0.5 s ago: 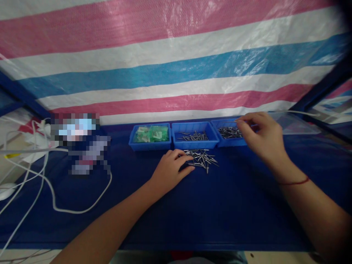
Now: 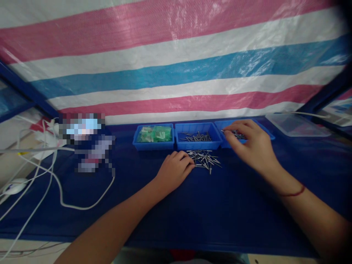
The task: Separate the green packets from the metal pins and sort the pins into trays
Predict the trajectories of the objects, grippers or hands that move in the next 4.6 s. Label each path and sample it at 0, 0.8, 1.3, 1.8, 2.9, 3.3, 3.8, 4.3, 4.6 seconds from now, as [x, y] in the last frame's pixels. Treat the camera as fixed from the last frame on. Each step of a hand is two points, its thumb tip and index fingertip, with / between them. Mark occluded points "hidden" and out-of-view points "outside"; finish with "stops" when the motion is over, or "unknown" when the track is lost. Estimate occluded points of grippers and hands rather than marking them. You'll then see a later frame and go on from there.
metal pin: hidden [193, 163] [194, 156] [194, 154] hidden hidden hidden hidden hidden
left hand: [194, 166]/[193, 166] [192, 164]/[190, 164] [193, 156]/[191, 154] [191, 156]/[192, 155] [186, 161]/[187, 162] [189, 159]/[190, 160] [195, 162]/[196, 160] [199, 164]/[198, 159] [196, 160]/[195, 161]
right hand: [228, 133]/[224, 131] [196, 166]/[195, 167] [196, 161]/[191, 159] [198, 159]/[193, 159] [212, 148]/[211, 147] [197, 164]/[193, 165] [201, 157]/[199, 159] [199, 158]/[199, 159] [201, 157]/[200, 158]

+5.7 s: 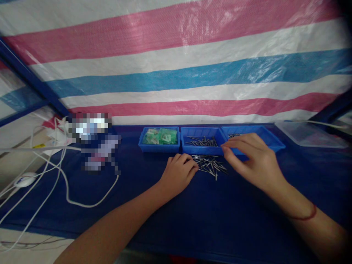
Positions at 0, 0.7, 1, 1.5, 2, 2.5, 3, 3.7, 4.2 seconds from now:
metal pin: hidden [202, 163] [203, 165] [201, 159] [243, 136] hidden hidden hidden hidden
metal pin: hidden hidden hidden hidden hidden hidden [200, 162] [203, 160] [241, 135]
left hand: [198, 169]/[198, 169] [203, 168]/[203, 167] [205, 172]/[203, 170] [200, 163]/[199, 161] [201, 174]/[204, 171] [197, 166]/[199, 166] [200, 164]/[202, 159] [199, 162]/[200, 160] [205, 177]/[207, 166]
right hand: [225, 151]/[223, 150] [206, 164]/[205, 165] [206, 164]/[206, 165] [212, 160]/[209, 162] [247, 136]/[247, 139] [208, 167]/[203, 162] [205, 167]/[202, 170] [206, 164]/[204, 163] [243, 136]/[242, 138]

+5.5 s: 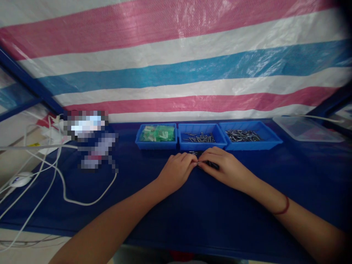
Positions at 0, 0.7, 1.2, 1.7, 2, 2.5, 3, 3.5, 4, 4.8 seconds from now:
metal pin: [197, 163] [199, 160] [198, 158] [198, 154] [218, 138] hidden hidden hidden hidden hidden
metal pin: hidden hidden hidden hidden hidden hidden hidden [198, 163] [198, 159] [215, 138]
left hand: [196, 164]/[196, 165] [201, 165]/[199, 166] [195, 157]/[194, 159] [194, 158]/[195, 157] [201, 171]/[204, 160] [198, 171]/[200, 167] [194, 165]/[197, 161] [196, 166]/[198, 164] [199, 164]/[198, 164] [199, 166]/[199, 156]
right hand: [202, 165]/[197, 166] [201, 160]/[200, 161] [200, 164]/[200, 166] [202, 158]/[201, 158] [227, 138]/[225, 139] [244, 129]/[240, 130] [204, 165]/[199, 161] [203, 163]/[200, 165] [200, 160]/[200, 162] [224, 142]/[221, 143]

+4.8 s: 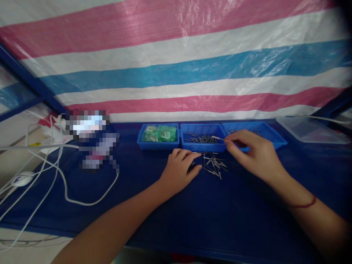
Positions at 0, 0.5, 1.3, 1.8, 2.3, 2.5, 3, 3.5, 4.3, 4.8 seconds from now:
metal pin: hidden hidden [199, 155] [203, 160] [218, 139] [247, 125] hidden hidden hidden hidden
left hand: [201, 167]/[201, 156] [197, 167]/[200, 166] [195, 156]/[200, 153] [205, 166]/[205, 164] [204, 168]/[205, 157] [212, 185]/[215, 168] [206, 176]/[207, 173] [200, 164]/[201, 164] [200, 161]/[198, 160] [200, 160]/[199, 159]
right hand: [227, 143]/[224, 144] [247, 134]/[247, 137] [206, 160]/[203, 161] [207, 162]/[206, 162] [227, 144]/[224, 145] [255, 129]/[252, 131] [223, 147]/[220, 147] [207, 166]/[203, 165] [206, 164]/[202, 164] [206, 162]/[202, 162]

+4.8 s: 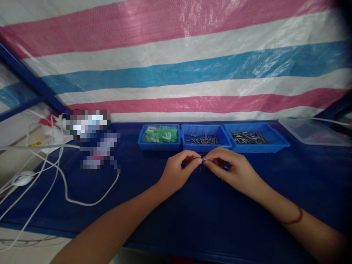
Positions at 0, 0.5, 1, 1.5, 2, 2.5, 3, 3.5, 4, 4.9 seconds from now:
metal pin: [203, 159] [249, 132] hidden hidden hidden hidden hidden hidden hidden hidden
metal pin: hidden hidden hidden [202, 159] [205, 159] [205, 153] hidden hidden hidden hidden
left hand: [201, 161]/[201, 160] [197, 169]/[199, 161] [196, 167]/[197, 165] [199, 158]/[202, 159] [203, 164]/[206, 164] [202, 163]/[202, 156] [201, 171]/[205, 165] [202, 171]/[203, 167] [199, 169]/[203, 168] [201, 163]/[202, 160]
right hand: [207, 163]/[204, 163] [253, 133]/[251, 135] [233, 144]/[229, 144] [203, 168]/[199, 166] [208, 161]/[209, 162] [217, 155]/[215, 156] [252, 132]/[251, 133] [212, 162]/[209, 161] [208, 166]/[206, 166] [207, 160]/[205, 162]

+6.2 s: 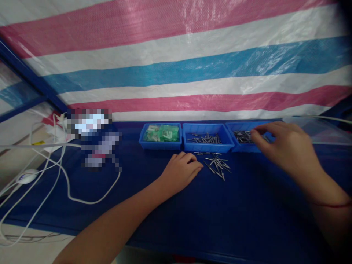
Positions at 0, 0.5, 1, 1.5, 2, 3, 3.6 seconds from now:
metal pin: hidden hidden hidden hidden [202, 158] [204, 158] [265, 124]
left hand: [201, 169]/[202, 168] [200, 169]/[203, 167] [203, 171]/[205, 160] [201, 168]/[201, 163] [198, 158]/[198, 160] [201, 158]/[202, 156] [202, 170]/[204, 165]
right hand: [255, 132]/[254, 134] [212, 172]/[211, 161] [210, 168]/[207, 170] [209, 165]/[203, 166] [210, 161]/[202, 159] [209, 161]/[206, 163] [270, 124]/[265, 128]

